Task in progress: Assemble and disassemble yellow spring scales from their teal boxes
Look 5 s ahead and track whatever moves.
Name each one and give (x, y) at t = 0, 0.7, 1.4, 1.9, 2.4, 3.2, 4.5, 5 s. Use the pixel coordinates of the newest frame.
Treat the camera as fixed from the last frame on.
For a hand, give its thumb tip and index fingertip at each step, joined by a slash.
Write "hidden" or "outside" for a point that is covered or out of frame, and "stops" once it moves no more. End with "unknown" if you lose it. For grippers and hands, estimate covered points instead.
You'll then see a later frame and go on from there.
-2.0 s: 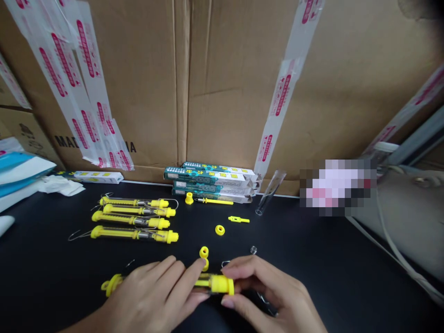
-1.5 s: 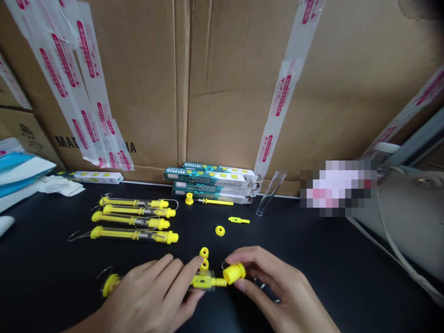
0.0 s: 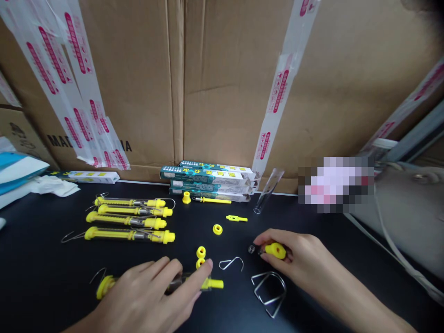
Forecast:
yellow spring scale rod with spring: (170, 284) (173, 299) (174, 299) (173, 300) (174, 300) (174, 278) (198, 329) (209, 311)
yellow flanged top cap: (275, 251) (273, 229) (245, 241) (198, 223) (188, 206) stops
clear plastic tube: (166, 284) (171, 298) (172, 298) (172, 300) (173, 299) (174, 278) (201, 328) (209, 311)
yellow end ring: (106, 287) (114, 283) (116, 282) (115, 283) (113, 284) (116, 281) hidden (146, 309)
left hand: (193, 287)/(209, 264) (199, 308)/(215, 287) (198, 303)/(210, 286) (194, 299)/(208, 288) (195, 301)/(209, 287) (187, 281)/(201, 255) (151, 316)/(164, 308) (147, 310)/(150, 320)
right hand: (266, 252)/(254, 247) (271, 228)/(256, 221) (244, 238)/(234, 239) (201, 223)/(199, 221) (190, 206)/(189, 202) (194, 245)/(198, 259) unknown

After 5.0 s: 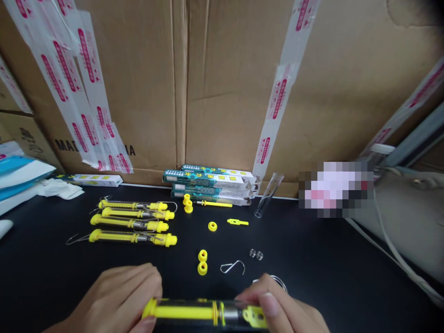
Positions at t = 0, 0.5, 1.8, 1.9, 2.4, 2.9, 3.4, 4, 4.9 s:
yellow spring scale rod with spring: (212, 313) (203, 276) (188, 252) (188, 252) (188, 256) (189, 256) (189, 258) (189, 258) (201, 278)
clear plastic tube: (212, 313) (235, 278) (282, 212) (285, 212) (279, 198) (264, 195) (251, 193) stops
yellow end ring: (151, 310) (152, 276) (150, 272) (150, 273) (151, 275) (151, 275) (152, 275) (152, 276) (160, 284)
left hand: (152, 310)/(154, 321) (167, 256)/(150, 295) (166, 249)/(151, 279) (168, 249)/(151, 280) (172, 248)/(152, 282) (174, 247)/(152, 282) (174, 250)/(153, 284) (171, 251)/(153, 287) (173, 261)/(160, 304)

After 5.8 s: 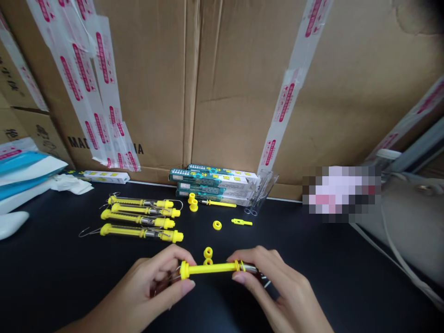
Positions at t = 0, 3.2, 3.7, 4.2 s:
yellow spring scale rod with spring: (221, 268) outside (227, 306) (244, 281)
metal wire hook: (165, 282) outside (196, 303) (220, 272)
yellow end ring: (185, 270) hidden hidden (254, 284)
left hand: (196, 283)/(193, 280) (209, 300)/(181, 332) (199, 284)/(178, 302) (199, 274)/(193, 291)

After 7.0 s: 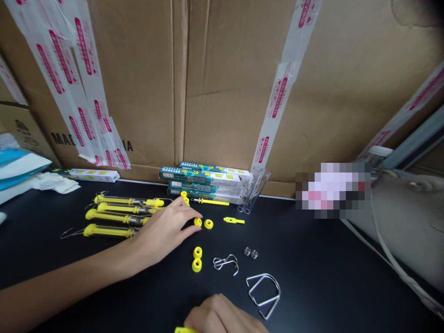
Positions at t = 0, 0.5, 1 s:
yellow end ring: (209, 224) (208, 224) (196, 236)
left hand: (197, 226)/(202, 219) (206, 227)/(215, 218) (196, 234)/(203, 236)

